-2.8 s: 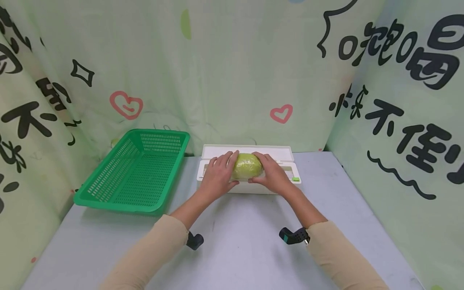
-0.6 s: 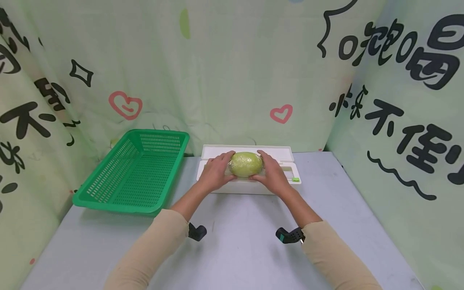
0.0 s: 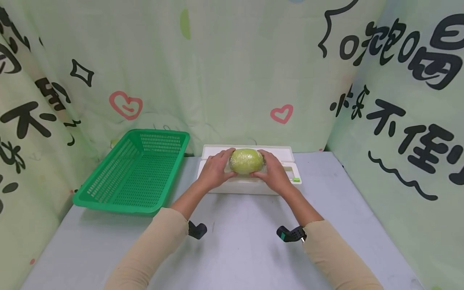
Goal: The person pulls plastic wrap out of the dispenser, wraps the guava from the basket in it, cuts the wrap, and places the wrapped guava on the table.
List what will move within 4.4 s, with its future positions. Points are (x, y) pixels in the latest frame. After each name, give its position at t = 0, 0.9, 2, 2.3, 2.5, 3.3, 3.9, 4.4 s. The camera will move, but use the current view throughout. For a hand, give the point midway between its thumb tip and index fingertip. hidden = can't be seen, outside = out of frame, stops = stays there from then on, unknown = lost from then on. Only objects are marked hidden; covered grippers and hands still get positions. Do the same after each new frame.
green guava: (246, 161) (247, 157) (248, 152) (248, 152) (248, 151) (250, 151) (249, 155) (250, 157)

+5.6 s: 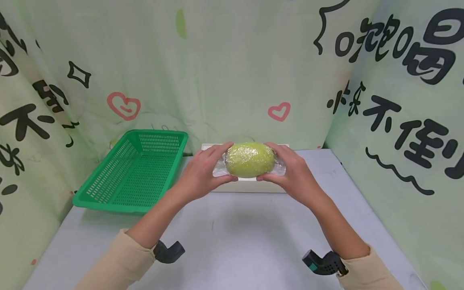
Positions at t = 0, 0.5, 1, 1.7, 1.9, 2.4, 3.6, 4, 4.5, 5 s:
green guava: (249, 160) (250, 159) (251, 160) (250, 164) (249, 165) (247, 168) (249, 170) (249, 168) (247, 169) (247, 172)
left hand: (241, 162) (241, 162) (241, 163) (241, 167) (240, 166) (241, 165) (242, 168) stops
right hand: (267, 164) (269, 163) (270, 164) (266, 169) (263, 171) stops

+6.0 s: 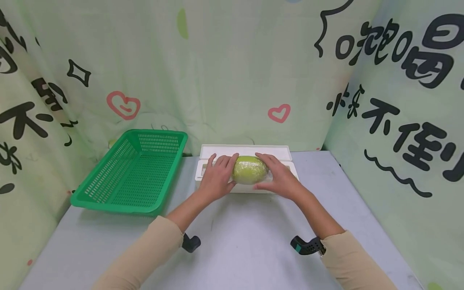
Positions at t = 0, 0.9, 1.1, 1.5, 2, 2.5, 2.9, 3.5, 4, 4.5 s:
green guava: (249, 170) (248, 170) (249, 170) (248, 168) (249, 162) (251, 160) (252, 158) (253, 155) stops
clear plastic wrap: (250, 172) (248, 173) (249, 172) (249, 170) (251, 166) (252, 164) (253, 163) (253, 162) stops
left hand: (243, 168) (245, 170) (244, 170) (244, 167) (245, 163) (246, 160) (246, 158) (247, 155) stops
right hand: (260, 170) (261, 171) (262, 170) (262, 168) (263, 164) (265, 162) (266, 160) (267, 157) (269, 156) (271, 155)

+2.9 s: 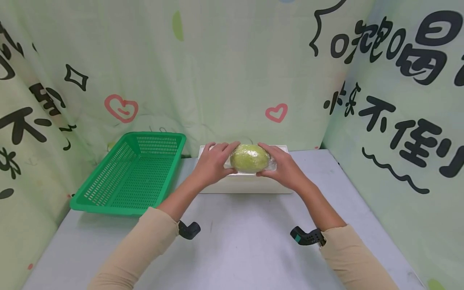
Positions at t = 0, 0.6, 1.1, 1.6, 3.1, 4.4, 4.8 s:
right hand: (264, 160) (265, 157) (266, 156) (268, 155) (273, 157) (272, 158) (264, 166)

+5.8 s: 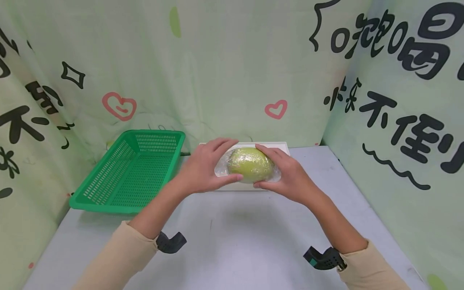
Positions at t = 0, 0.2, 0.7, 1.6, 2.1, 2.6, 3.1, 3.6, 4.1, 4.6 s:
green guava: (250, 164) (251, 168) (250, 182) (247, 195) (246, 196) stops
clear plastic wrap: (248, 168) (252, 171) (251, 184) (248, 193) (247, 195) stops
left hand: (246, 160) (248, 172) (247, 184) (245, 195) (245, 196) (244, 196) (245, 195) (244, 193) (239, 184) (226, 179)
right hand: (261, 167) (262, 168) (261, 182) (259, 193) (257, 195) (257, 197) (256, 196) (259, 191) (273, 184) (285, 179)

